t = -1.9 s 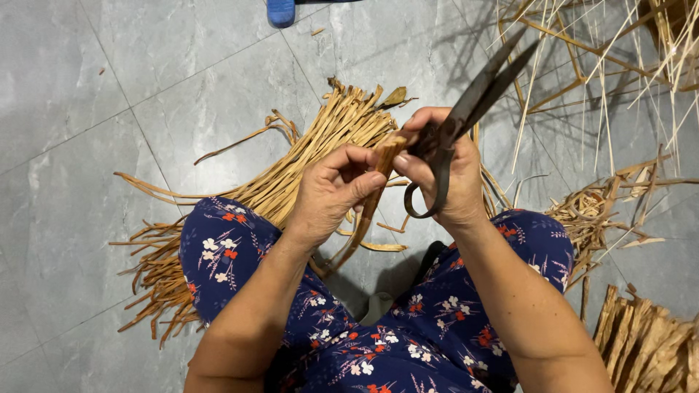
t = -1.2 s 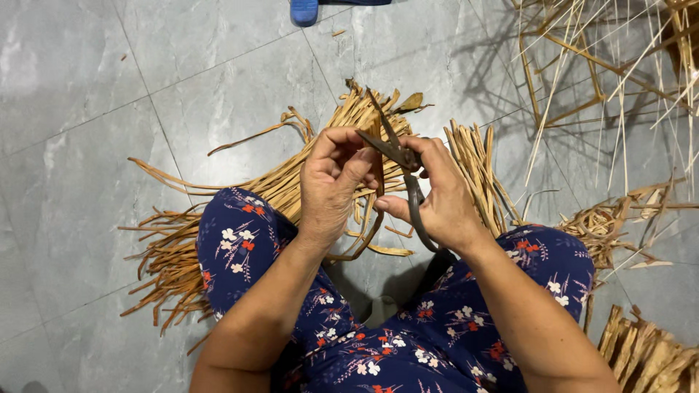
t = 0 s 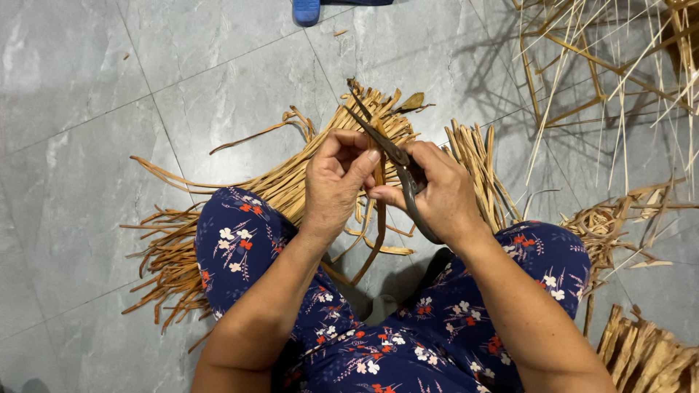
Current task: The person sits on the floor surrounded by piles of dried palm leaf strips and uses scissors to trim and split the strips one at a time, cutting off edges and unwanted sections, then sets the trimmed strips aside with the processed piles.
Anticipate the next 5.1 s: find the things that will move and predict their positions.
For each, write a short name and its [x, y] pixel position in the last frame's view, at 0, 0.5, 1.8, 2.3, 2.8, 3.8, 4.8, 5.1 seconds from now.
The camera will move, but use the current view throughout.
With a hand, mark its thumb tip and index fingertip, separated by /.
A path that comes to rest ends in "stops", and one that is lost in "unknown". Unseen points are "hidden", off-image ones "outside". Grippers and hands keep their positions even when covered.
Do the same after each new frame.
dark metal scissors: [401, 162] [404, 152] [391, 257] [464, 147] [457, 132] [381, 191] outside hidden
dried palm leaf strip: [381, 224] [379, 221] [270, 129] [325, 96] [339, 135] [349, 138] [635, 170] hidden
left hand: [374, 153]/[367, 145] [375, 153]/[370, 143] [216, 21]/[240, 9] [329, 117]/[339, 111] [329, 154]/[339, 135] [351, 135]/[371, 119] [368, 127]/[369, 104] [359, 115]/[358, 97]
right hand: [370, 195]/[398, 156] [380, 179]/[384, 152] [405, 277]/[391, 256] [441, 174]/[450, 141] [437, 152]/[437, 131] [369, 170]/[357, 190] outside [521, 243]/[511, 241]

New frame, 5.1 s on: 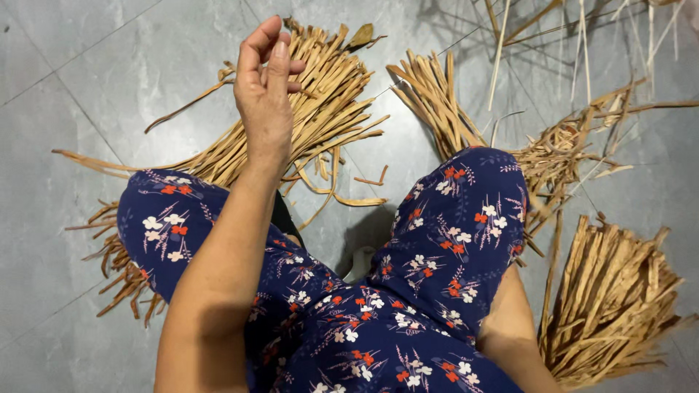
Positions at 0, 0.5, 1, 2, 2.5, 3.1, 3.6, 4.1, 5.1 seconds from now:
dark metal scissors: hidden hidden hidden [426, 22] [349, 129] [427, 46] [444, 52] [429, 56] [359, 115]
dried palm leaf strip: hidden hidden hidden [381, 99] [328, 162] [333, 174] [362, 176] [345, 178] [331, 177]
left hand: [281, 45]/[279, 23] [253, 35]/[247, 27] [290, 121]/[282, 113] [347, 148]/[352, 136] [294, 71]/[301, 39] [347, 112]/[329, 96] [360, 120]/[364, 107] [349, 115]/[347, 101] [319, 102]/[321, 92]
right hand: [491, 170]/[481, 169] [484, 203]/[472, 202] [501, 280]/[493, 281] [390, 56]/[403, 22] [338, 171]/[329, 130] [377, 97]/[394, 53] [384, 92]/[411, 47] [381, 95]/[396, 49] [338, 161]/[359, 98]

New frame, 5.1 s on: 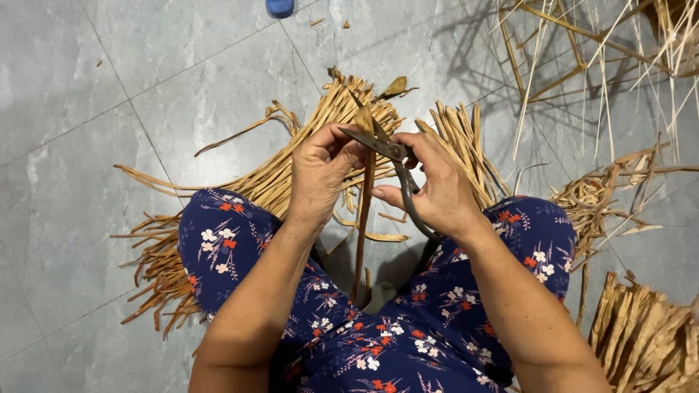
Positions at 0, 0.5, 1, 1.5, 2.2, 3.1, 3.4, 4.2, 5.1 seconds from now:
dark metal scissors: [395, 155] [394, 159] [393, 158] [405, 152] [563, 101] [425, 218] [562, 120] [386, 264] [397, 124]
dried palm leaf strip: [365, 207] [370, 213] [361, 217] [357, 216] [412, 146] [324, 241] [442, 139] [251, 154] [278, 128]
left hand: [362, 142]/[363, 134] [360, 141]/[360, 139] [360, 147]/[360, 142] [364, 144]/[363, 144] [380, 148]/[407, 154] [203, 96]/[211, 75] [222, 106]/[238, 108] [168, 57]/[189, 37] [287, 125]/[298, 119]
right hand: [373, 193]/[396, 141] [365, 193]/[391, 151] [363, 192]/[390, 154] [378, 181]/[392, 157] [494, 137]/[511, 104] [412, 226]/[407, 225] [507, 140]/[514, 119] [392, 282]/[380, 274] [374, 140]/[378, 114]

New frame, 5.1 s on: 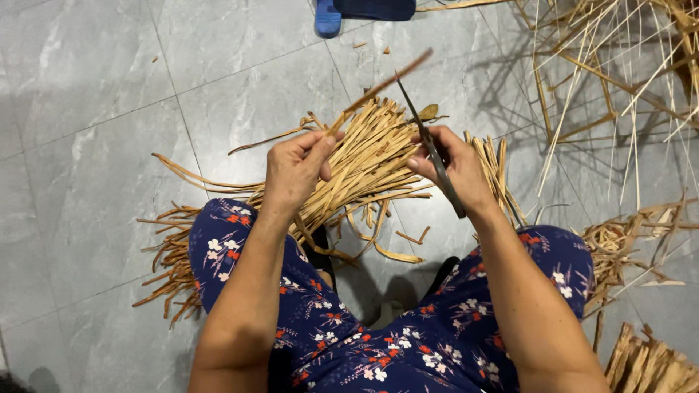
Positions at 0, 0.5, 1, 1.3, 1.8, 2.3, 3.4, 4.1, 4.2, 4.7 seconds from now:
dark metal scissors: [431, 151] [423, 144] [442, 156] [592, 144] [565, 259] [569, 302] [480, 145] [454, 126] [448, 131] [417, 153]
dried palm leaf strip: [322, 142] [322, 139] [498, 234] [549, 162] hidden hidden hidden hidden hidden hidden
dried palm leaf strip: hidden hidden hidden hidden hidden hidden [371, 146] [384, 173] [380, 184] [381, 194]
left hand: [332, 139]/[341, 136] [334, 135]/[344, 131] [468, 232]/[477, 216] [471, 281]/[497, 267] [439, 227]/[448, 215] [363, 153]/[363, 146] [377, 138]/[375, 136] [351, 161]/[338, 143] [353, 150]/[346, 125] [401, 146]/[406, 139]
right hand: [408, 163]/[414, 139] [403, 154]/[407, 166] [467, 199]/[439, 158] [558, 165]/[555, 149] [550, 271]/[546, 257] [557, 307]/[555, 286] [451, 144]/[463, 133] [424, 139]/[432, 129] [412, 152]/[418, 142] [395, 178]/[398, 147]

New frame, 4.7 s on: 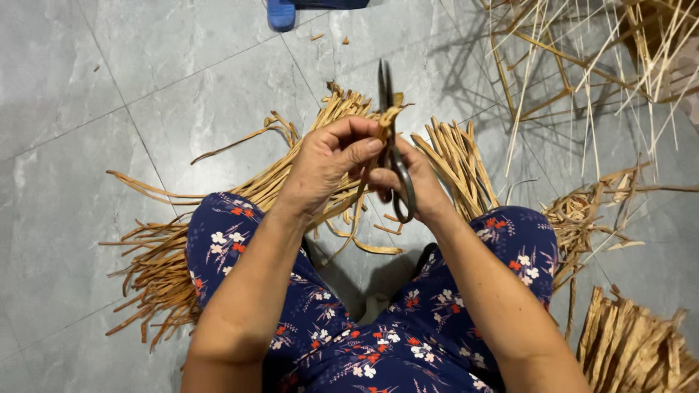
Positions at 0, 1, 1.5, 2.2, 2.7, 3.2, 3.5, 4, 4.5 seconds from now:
dark metal scissors: [392, 147] [392, 159] [396, 155] [527, 122] [619, 141] [555, 137] [465, 148] [421, 172] [427, 167]
dried palm leaf strip: [358, 194] [374, 215] [360, 196] [401, 161] [410, 133] [289, 187] [279, 183] [296, 199] [306, 207]
left hand: [375, 143]/[378, 134] [370, 144]/[369, 143] [361, 138]/[359, 135] [338, 139]/[360, 142] [213, 109]/[226, 93] [236, 104]/[260, 94] [299, 143]/[323, 138] [329, 165]/[349, 165] [340, 177]/[355, 177]
right hand: [371, 175]/[371, 142] [363, 186]/[386, 152] [366, 179]/[379, 154] [506, 150]/[505, 124] [631, 121]/[609, 122] [522, 143]/[547, 121] [451, 176]/[451, 144] [404, 199]/[399, 167] [408, 190]/[411, 172]

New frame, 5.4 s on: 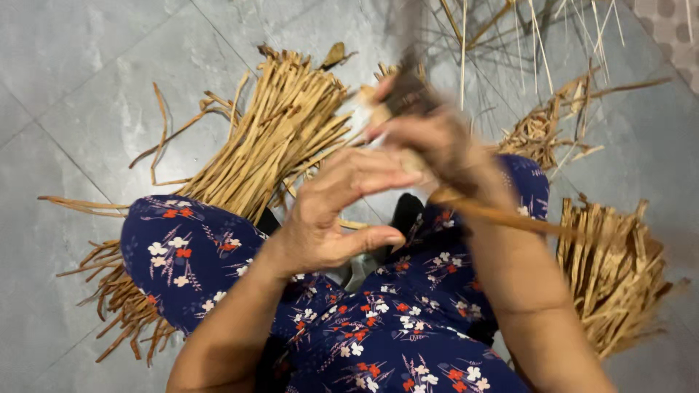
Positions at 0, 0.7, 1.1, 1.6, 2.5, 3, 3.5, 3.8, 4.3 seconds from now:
dark metal scissors: [408, 90] [494, 191] [533, 165] [425, 94] [474, 26] [403, 82] [365, 102] [361, 103] [362, 111]
dried palm leaf strip: [481, 211] [526, 272] hidden hidden hidden hidden hidden hidden hidden
dried palm leaf strip: hidden hidden hidden hidden [360, 135] [353, 166] [352, 164] [356, 172] [357, 172]
left hand: [398, 240]/[402, 183] [301, 113]/[305, 98] [277, 94]/[274, 93] [308, 147]/[304, 129] [360, 128]/[365, 125] [361, 120]/[357, 105] [327, 102]/[329, 88] [333, 107]/[334, 98] [333, 106]/[335, 102]
right hand: [389, 134]/[382, 102] [477, 195]/[474, 180] [533, 178]/[525, 157] [397, 107]/[405, 70] [439, 47]/[459, 19] [363, 116]/[384, 73] [341, 148]/[363, 85] [337, 148]/[360, 83] [336, 144]/[352, 102]

